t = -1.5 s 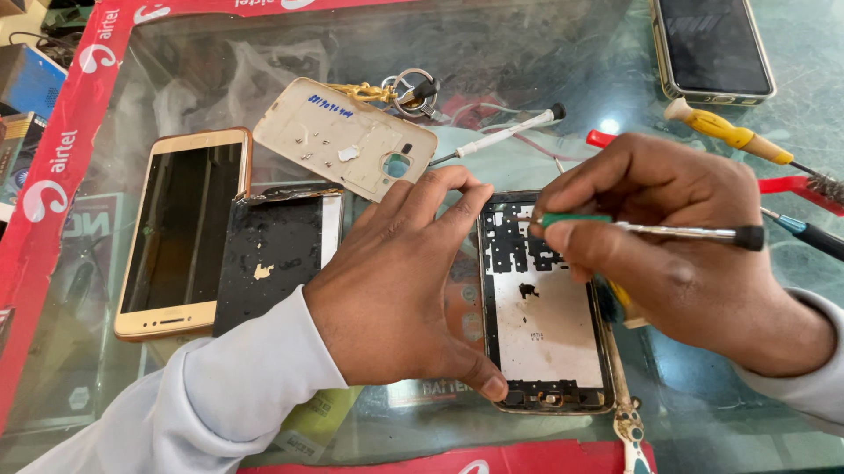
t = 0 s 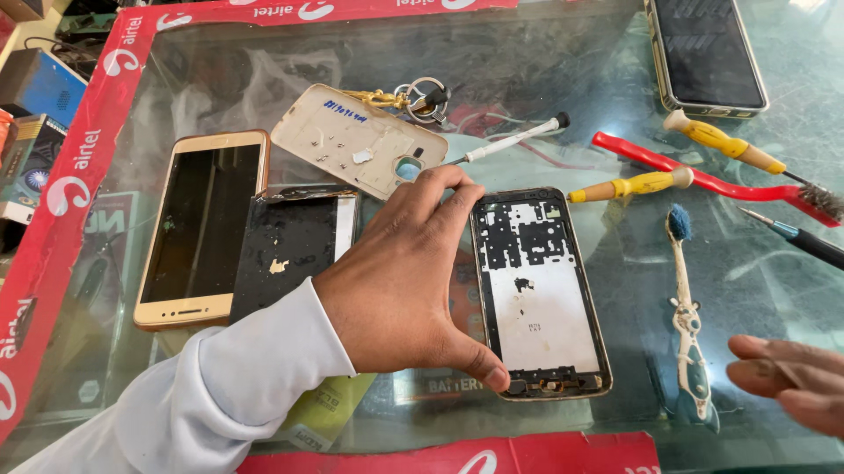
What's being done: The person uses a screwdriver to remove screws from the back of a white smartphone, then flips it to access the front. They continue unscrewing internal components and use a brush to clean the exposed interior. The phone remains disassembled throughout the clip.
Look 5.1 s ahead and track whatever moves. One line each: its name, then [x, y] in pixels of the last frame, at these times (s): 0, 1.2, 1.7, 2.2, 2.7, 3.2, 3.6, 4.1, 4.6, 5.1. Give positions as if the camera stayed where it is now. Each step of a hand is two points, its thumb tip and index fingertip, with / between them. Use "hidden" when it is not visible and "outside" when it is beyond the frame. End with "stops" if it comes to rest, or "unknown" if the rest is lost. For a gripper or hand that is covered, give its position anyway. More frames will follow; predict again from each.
green-grip precision screwdriver: hidden [600, 305] [594, 305] [592, 288] [593, 290] [597, 308] [589, 283] [589, 291] [591, 296] [589, 289]
right hand: [747, 425]/[719, 366] [554, 327]/[548, 305] [534, 324]/[536, 302] [540, 314]/[535, 296] [538, 319]/[538, 300] [552, 337]/[552, 314] [539, 307]/[541, 293] [529, 318]/[528, 297] [529, 323]/[531, 301] [537, 314]/[544, 301]

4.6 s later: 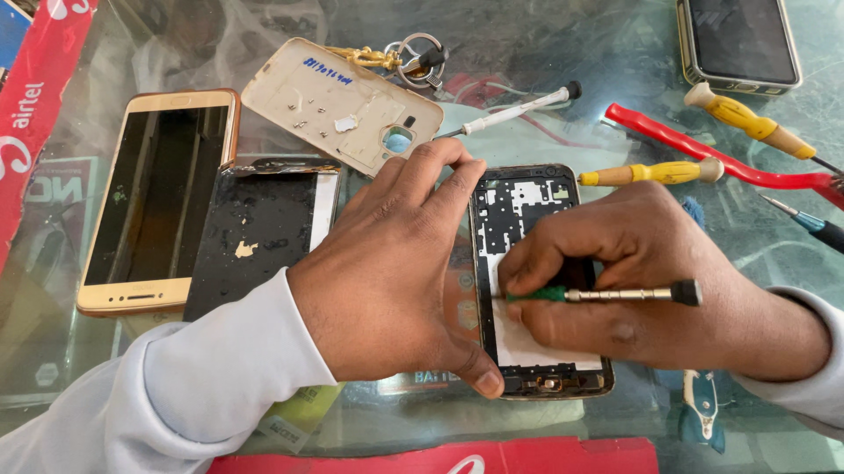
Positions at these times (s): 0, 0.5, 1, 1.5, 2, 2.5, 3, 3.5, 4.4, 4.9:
green-grip precision screwdriver: [595, 295] [592, 285] [599, 312] [593, 302] [613, 258] [589, 293] [692, 47] [829, 307] [825, 288] [825, 288]
white toothbrush with blue bristles: [696, 320] [696, 320] [696, 320] [696, 320] [696, 320] [696, 320] [696, 320] [696, 320] [804, 403] [616, 305]
left hand: [494, 404]/[466, 164] [493, 399]/[468, 161] [494, 401]/[466, 163] [490, 396]/[470, 160] [490, 405]/[466, 164] [492, 398]/[468, 163] [495, 401]/[469, 167] [514, 320]/[474, 172] [464, 274]/[495, 176] [481, 327]/[493, 168]
right hand: [525, 325]/[528, 301] [534, 313]/[543, 299] [546, 351]/[545, 323] [527, 343]/[525, 321] [550, 300]/[531, 274] [539, 307]/[539, 275] [657, 131]/[688, 11] [824, 339]/outside [742, 431]/[765, 387] [609, 326]/[614, 272]

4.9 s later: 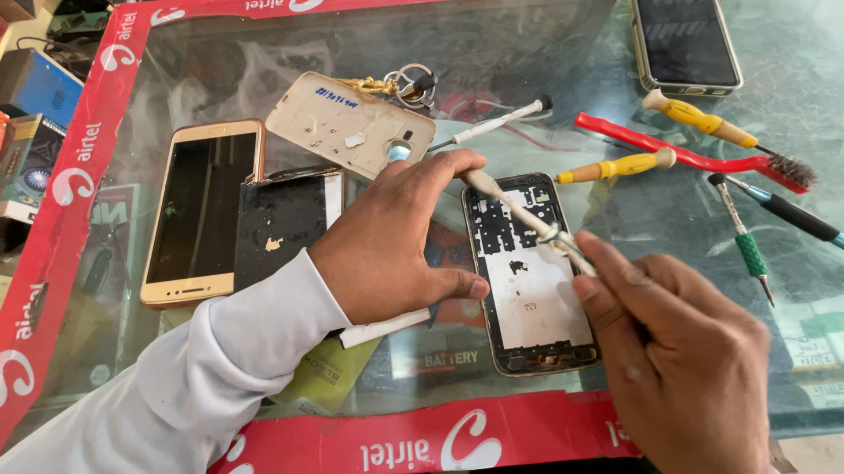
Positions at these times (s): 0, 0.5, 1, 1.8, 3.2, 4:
white toothbrush with blue bristles: [561, 242] [541, 271] [562, 311] [600, 344] [622, 429] [592, 275]
left hand: [478, 294]/[478, 163] [484, 298]/[466, 143] [480, 307]/[498, 208] [464, 357]/[497, 205] [461, 357]/[494, 203] [459, 351]/[496, 191]
right hand: [579, 282]/[580, 239] [575, 312]/[573, 272] [597, 336]/[601, 293] [620, 438]/[618, 412] [649, 449]/[638, 409] [601, 361]/[602, 316]

